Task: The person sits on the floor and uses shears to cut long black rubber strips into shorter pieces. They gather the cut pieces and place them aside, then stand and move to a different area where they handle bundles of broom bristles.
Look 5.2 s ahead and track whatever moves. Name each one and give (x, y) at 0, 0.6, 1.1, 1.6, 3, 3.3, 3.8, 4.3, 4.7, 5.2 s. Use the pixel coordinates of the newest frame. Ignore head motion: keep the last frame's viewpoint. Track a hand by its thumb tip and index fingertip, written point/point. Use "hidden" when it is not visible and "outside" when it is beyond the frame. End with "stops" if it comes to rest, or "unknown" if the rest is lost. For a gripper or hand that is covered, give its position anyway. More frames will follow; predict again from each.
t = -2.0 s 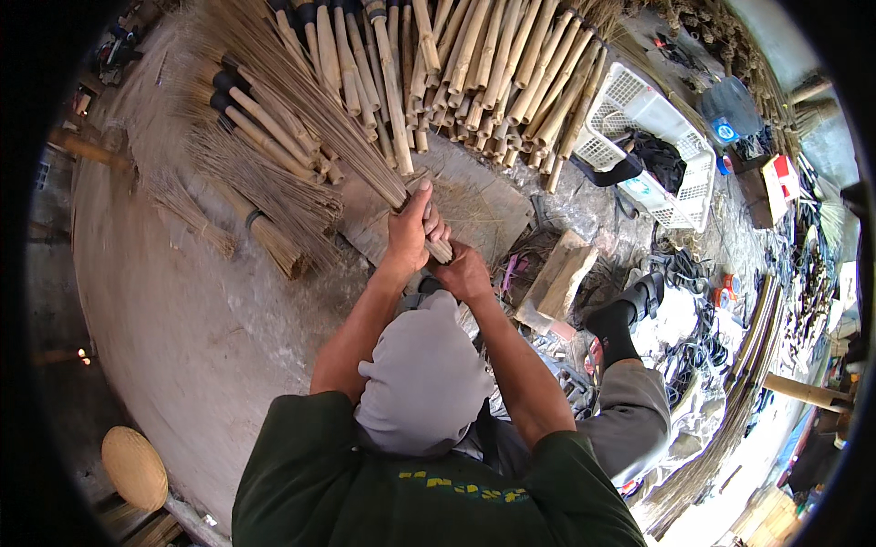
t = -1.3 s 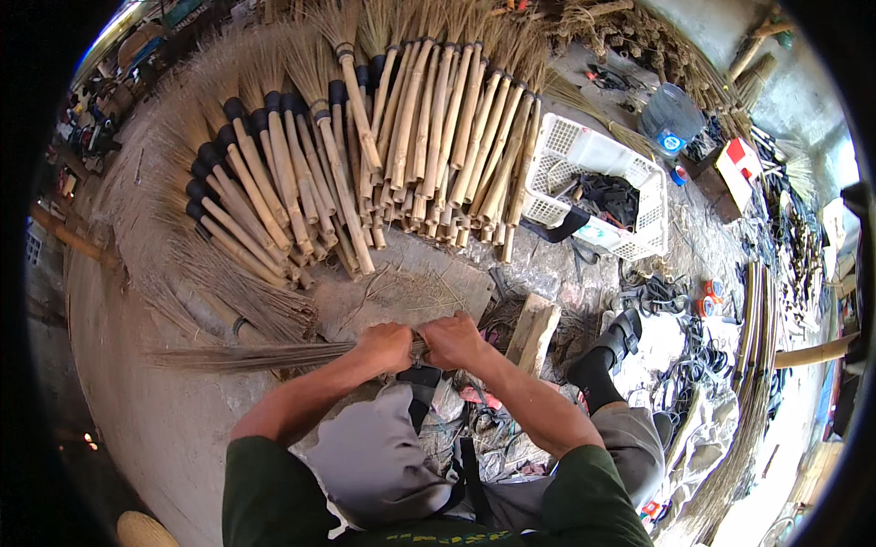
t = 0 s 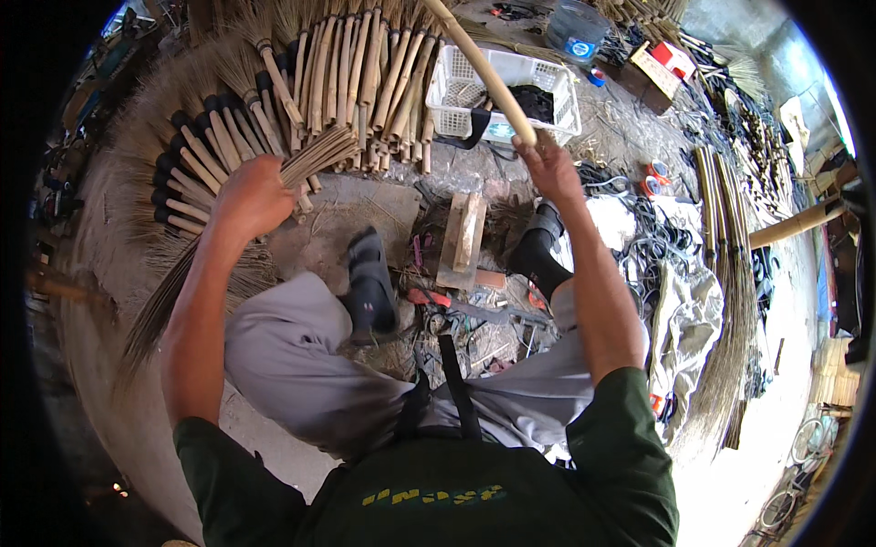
bundle of thin broom bristles: (233, 219) (262, 226) (264, 230) (269, 234) (277, 229) (274, 228) (271, 237) (271, 233) (257, 235) (286, 225)
bamboo broom handle with bristle core: (465, 48) (442, 225) (450, 224) stops
left hand: (298, 191)/(276, 186) (335, 196)/(311, 188) (330, 203)/(311, 195) (336, 215)/(319, 204) (351, 216)/(333, 203) (351, 217)/(332, 205) (345, 218)/(330, 204) (344, 224)/(329, 209) (347, 219)/(337, 208) (386, 228)/(370, 216)
right hand: (513, 148)/(526, 144) (548, 237)/(556, 214) (472, 272)/(492, 254) (470, 269)/(493, 255) (455, 239)/(463, 217) (458, 239)/(462, 222) (453, 242)/(457, 221) (454, 242)/(460, 219) (453, 241)/(457, 220) (458, 197)/(456, 186)

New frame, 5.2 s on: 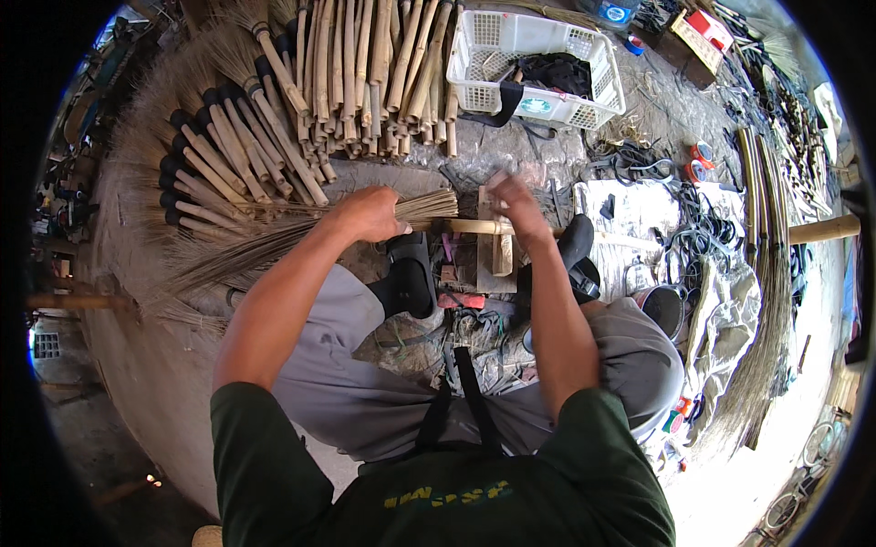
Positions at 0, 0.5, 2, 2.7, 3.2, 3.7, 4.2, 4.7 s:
bundle of thin broom bristles: (294, 237) (280, 214) (318, 234) (322, 241) (330, 240) (329, 243) (332, 255) (347, 255)
bamboo broom handle with bristle core: (479, 227) (487, 227) (500, 225) (496, 227) (496, 228) (497, 227) (505, 231) (509, 230)
left hand: (407, 232)/(389, 216) (394, 209)/(377, 189) (420, 238)/(415, 219) (414, 245)/(413, 232) (415, 245)/(409, 220) (416, 249)/(414, 232) (413, 254)/(411, 231) (415, 274)/(414, 237)
right hand: (489, 191)/(487, 176) (455, 230)/(460, 212) (495, 218)/(496, 205) (442, 237)/(441, 212) (431, 210)/(441, 221) (426, 197)/(443, 210) (430, 241)/(431, 243) (437, 257)/(434, 260)

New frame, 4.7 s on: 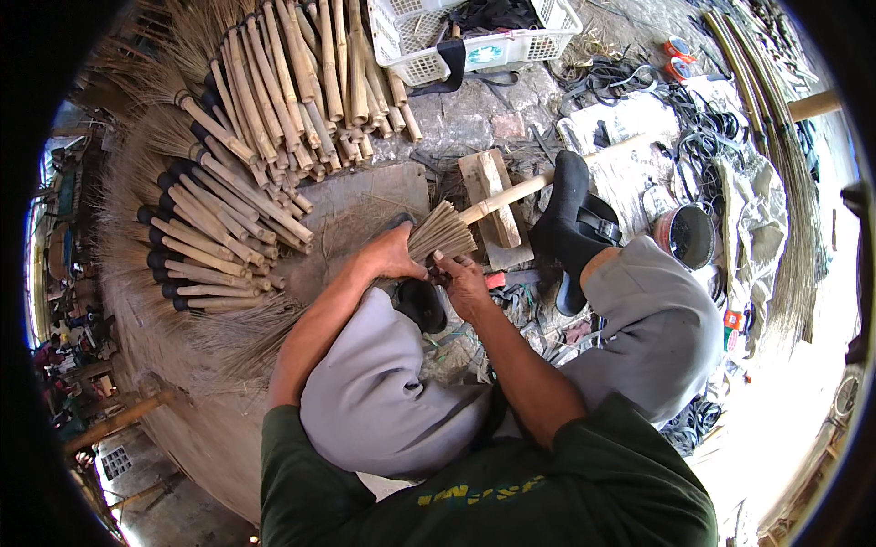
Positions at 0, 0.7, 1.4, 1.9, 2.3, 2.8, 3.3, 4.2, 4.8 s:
bundle of thin broom bristles: (349, 283) (368, 270) (384, 286) (350, 303) (354, 294) (348, 296) (376, 264) (390, 279) (419, 251)
bamboo broom handle with bristle core: (504, 198) (503, 199) (503, 202) (502, 200) (507, 168) (516, 76) (535, 60) (564, 112) (579, 82)
left hand: (424, 276)/(410, 238) (422, 272)/(419, 244) (427, 270)/(427, 251) (417, 263)/(418, 214) (412, 266)/(400, 219) (410, 264)/(379, 172) (417, 268)/(387, 183) (434, 329)/(381, 209) (436, 289)/(359, 195)
right hand: (439, 253)/(437, 256) (421, 229)/(418, 229) (437, 237)/(433, 232) (433, 230)/(430, 227) (419, 241)/(432, 221) (394, 236)/(430, 176) (402, 243)/(396, 206) (395, 336)/(384, 251) (396, 269)/(396, 217)

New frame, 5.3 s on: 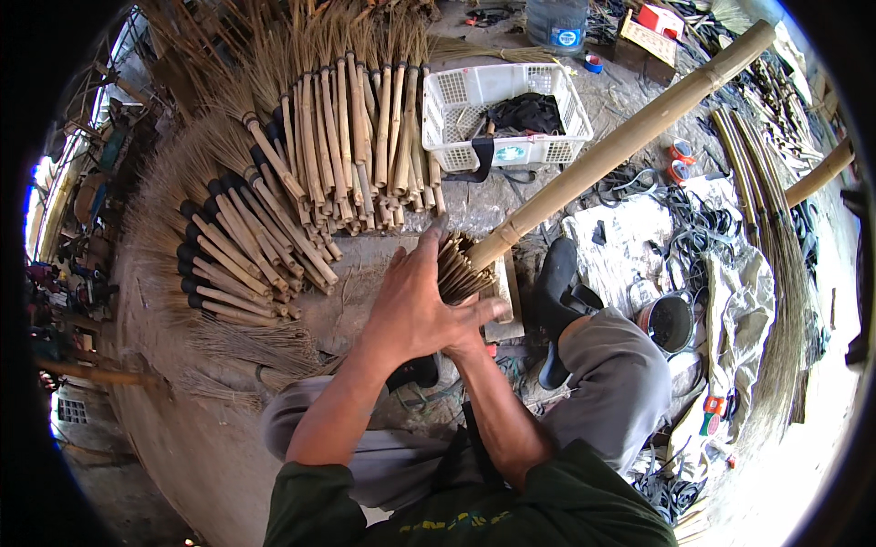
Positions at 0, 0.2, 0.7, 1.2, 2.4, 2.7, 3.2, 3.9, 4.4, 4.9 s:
bundle of thin broom bristles: (452, 278) (449, 278) (384, 315) (368, 319) (365, 328) (373, 328) (368, 326) stops
bamboo broom handle with bristle core: (575, 178) (571, 177) (559, 164) (558, 167) (563, 202) (568, 211) (561, 186) (566, 202) (578, 221) (560, 186)
left hand: (488, 312)/(435, 227) (493, 305)/(424, 227) (454, 280)/(442, 256) (456, 284)/(431, 223) (462, 316)/(449, 232) (459, 333)/(455, 238) (447, 298)/(431, 235) (454, 297)/(433, 264) (464, 319)/(445, 263) (460, 312)/(435, 242)
right hand: (419, 294)/(431, 264) (415, 295)/(430, 267) (396, 324)/(406, 280) (443, 285)/(442, 254) (425, 295)/(443, 254) (429, 304)/(441, 258) (433, 298)/(438, 272) (440, 300)/(455, 264) (437, 310)/(443, 259) (439, 299)/(451, 249)

